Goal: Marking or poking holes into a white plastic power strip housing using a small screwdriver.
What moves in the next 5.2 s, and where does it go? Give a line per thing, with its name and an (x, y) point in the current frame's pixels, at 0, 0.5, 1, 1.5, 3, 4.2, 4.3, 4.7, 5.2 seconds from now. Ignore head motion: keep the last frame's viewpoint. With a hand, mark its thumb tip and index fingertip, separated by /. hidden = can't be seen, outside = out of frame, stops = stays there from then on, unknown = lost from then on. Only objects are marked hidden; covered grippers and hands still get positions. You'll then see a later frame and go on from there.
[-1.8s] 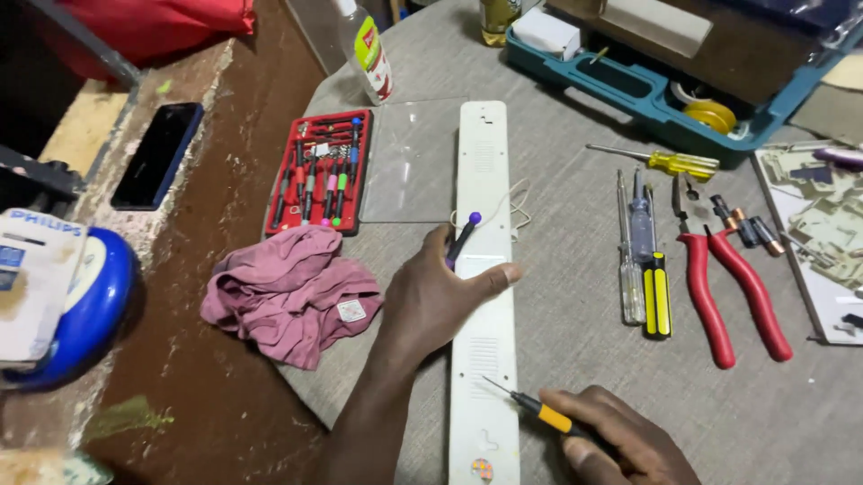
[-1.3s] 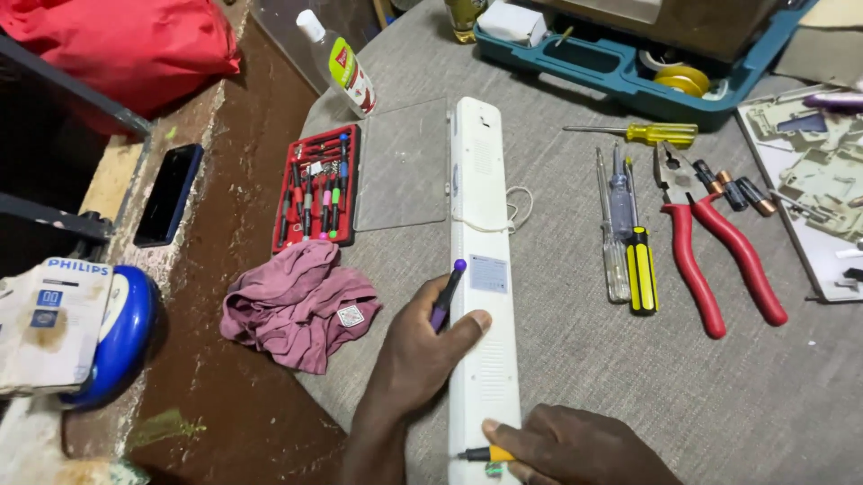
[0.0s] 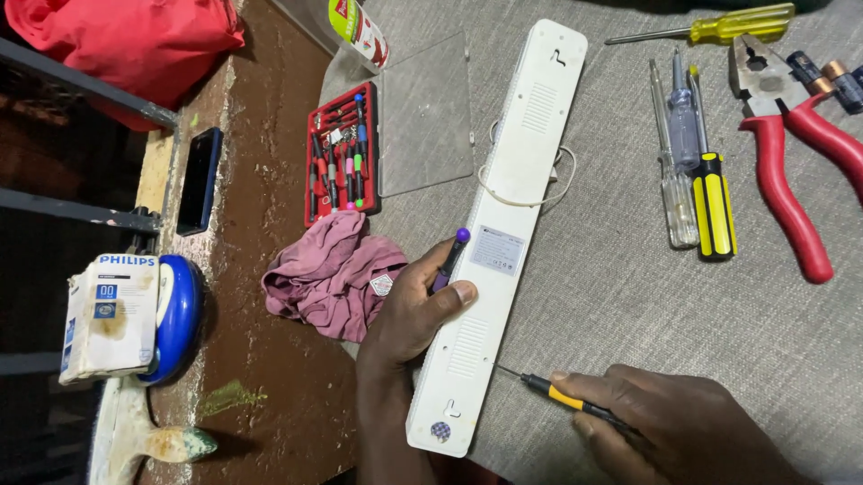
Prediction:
yellow and black precision screwdriver: (574, 401) (570, 395) (572, 397) (561, 395) (552, 389) (549, 391) (547, 390) (548, 394) (585, 414)
left hand: (468, 285)/(482, 235) (474, 286)/(482, 235) (483, 288)/(479, 230) (491, 295)/(482, 227) (490, 296)/(479, 227) (488, 295)/(476, 226) (487, 295)/(476, 226) (485, 296)/(477, 228) (476, 290)/(486, 241)
right hand: (583, 428)/(554, 378) (577, 421)/(555, 373) (578, 422)/(553, 374) (567, 418)/(548, 373) (565, 412)/(548, 373) (557, 417)/(538, 383) (555, 415)/(540, 386) (560, 422)/(537, 384) (585, 451)/(581, 419)

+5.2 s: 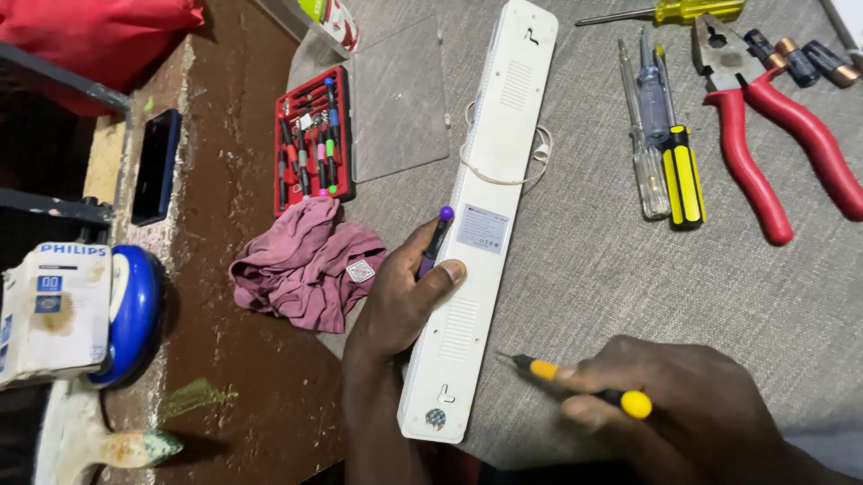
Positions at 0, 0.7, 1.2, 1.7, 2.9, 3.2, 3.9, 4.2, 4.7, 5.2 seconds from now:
yellow and black precision screwdriver: (569, 379) (592, 363) (580, 369) (571, 372) (551, 376) (541, 382) (541, 372) stops
right hand: (571, 415)/(565, 384) (602, 384)/(599, 352) (578, 389)/(575, 360) (588, 380)/(587, 375) (553, 369)/(567, 396) (532, 404)/(550, 404) (522, 388)/(559, 399) (528, 391)/(558, 404) (528, 389)/(556, 396) (533, 390)/(552, 398)

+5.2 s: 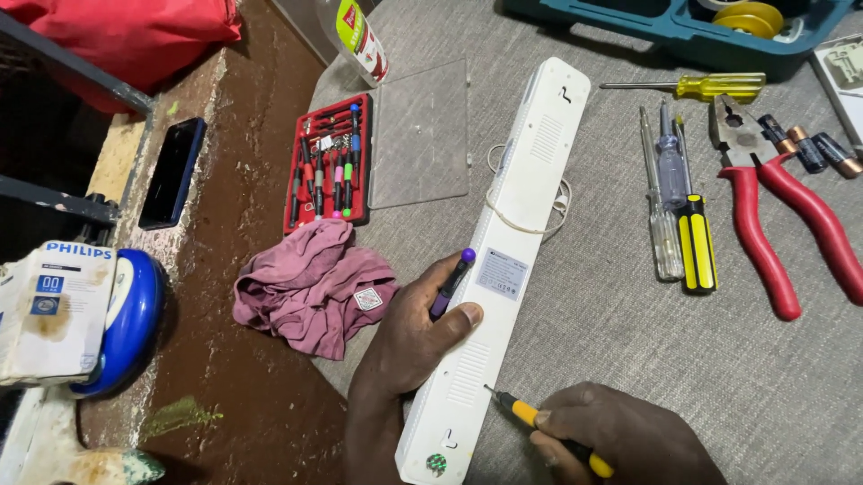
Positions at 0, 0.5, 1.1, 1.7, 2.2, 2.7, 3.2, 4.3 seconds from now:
yellow and black precision screwdriver: (546, 428) (544, 427) (521, 411) (510, 409) (514, 406) (519, 405) (516, 402) (506, 404)
right hand: (535, 444)/(552, 453) (533, 444)/(552, 446) (514, 430)/(510, 414) (503, 421)/(501, 406) (504, 425)/(504, 406) (510, 426)/(509, 412) (504, 423)/(506, 404) (494, 428)/(485, 400)

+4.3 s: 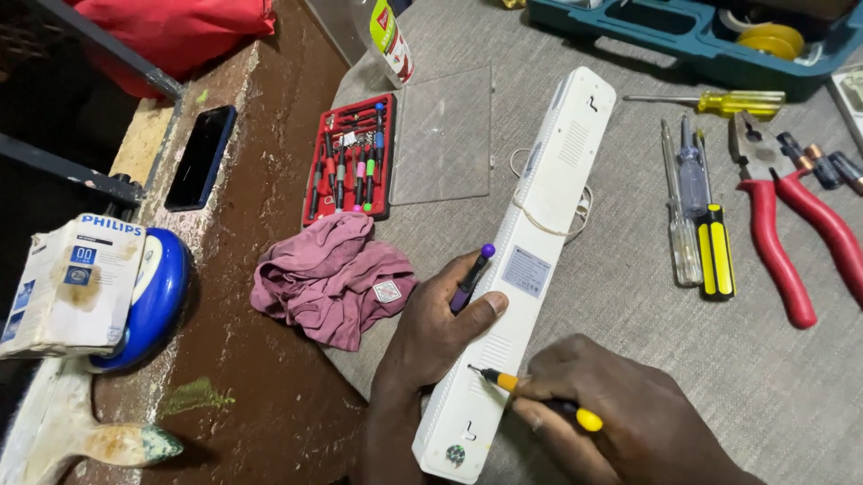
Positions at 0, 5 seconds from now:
long white plastic housing: (520, 272) (483, 278)
yellow and black precision screwdriver: (533, 393) (590, 287)
pink and black precision screwdriver: (340, 176) (632, 296)
left hand: (500, 295)/(500, 250) (499, 313)/(502, 312)
right hand: (521, 415)/(512, 388) (590, 324)/(574, 309)

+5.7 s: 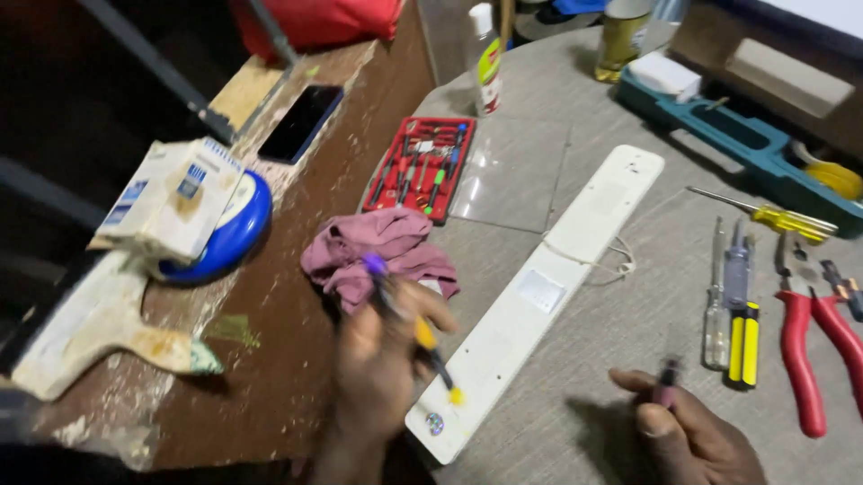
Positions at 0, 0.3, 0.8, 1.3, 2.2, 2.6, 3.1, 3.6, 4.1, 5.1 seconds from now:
yellow and black precision screwdriver: (429, 344) (416, 344) (459, 351) (459, 359) stops
purple and black precision screwdriver: (384, 294) (402, 291) (445, 304) (445, 310) (449, 309) stops
pink and black precision screwdriver: (666, 388) (634, 388) (596, 409) (552, 389) (542, 390) (545, 388) (547, 390) (547, 390) (552, 391) (501, 362)
left hand: (414, 303)/(449, 323) (419, 289)/(431, 317) (460, 302)/(476, 336) (461, 313)/(476, 341) (467, 313)/(478, 343) stops
right hand: (640, 402)/(619, 380) (640, 425)/(645, 397) (600, 410)/(578, 392) (542, 397)/(545, 377) (532, 410)/(524, 375) (535, 407)/(532, 378) (540, 397)/(534, 373) (539, 399)/(532, 375) (550, 403)/(535, 374) (493, 368)/(490, 349)

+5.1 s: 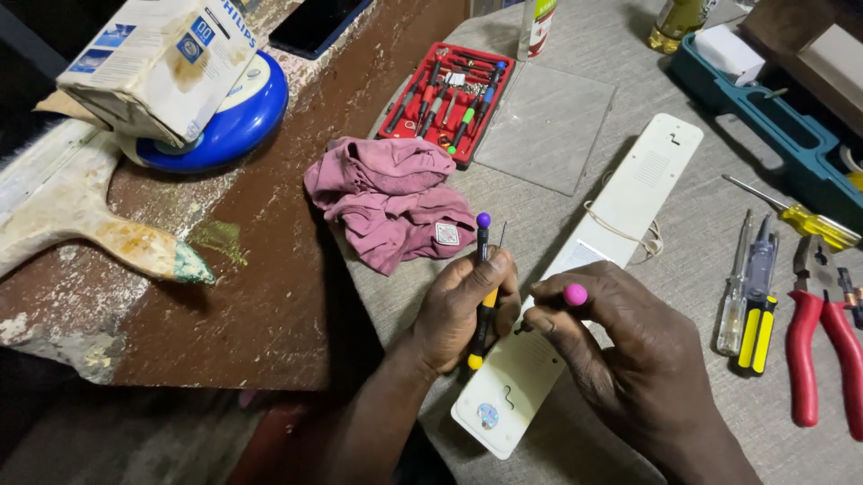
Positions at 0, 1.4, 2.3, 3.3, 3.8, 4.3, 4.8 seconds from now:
yellow and black precision screwdriver: (488, 303) (542, 301) (518, 255) (438, 266) (438, 264) (440, 260) (450, 276)
purple and black precision screwdriver: (483, 249) (534, 257) (475, 204) (401, 216) (404, 216) (402, 211) (412, 211)
pink and black precision screwdriver: (549, 310) (611, 251) (546, 194) (437, 193) (441, 196) (442, 186) (446, 189)
grey and black precision screwdriver: (434, 108) (434, 108) (434, 108) hidden hidden hidden (559, 292)
left hand: (505, 254)/(507, 292) (575, 264)/(587, 273) (493, 206)/(523, 227) (422, 212)/(433, 221) (424, 213)/(434, 218) (425, 205)/(435, 219) (448, 206)/(456, 188)
right hand: (539, 315)/(538, 295) (605, 269)/(616, 240) (566, 286)/(556, 270) (454, 150)/(443, 132) (421, 154)/(414, 141) (471, 90)/(463, 65) (587, 305)/(597, 247)

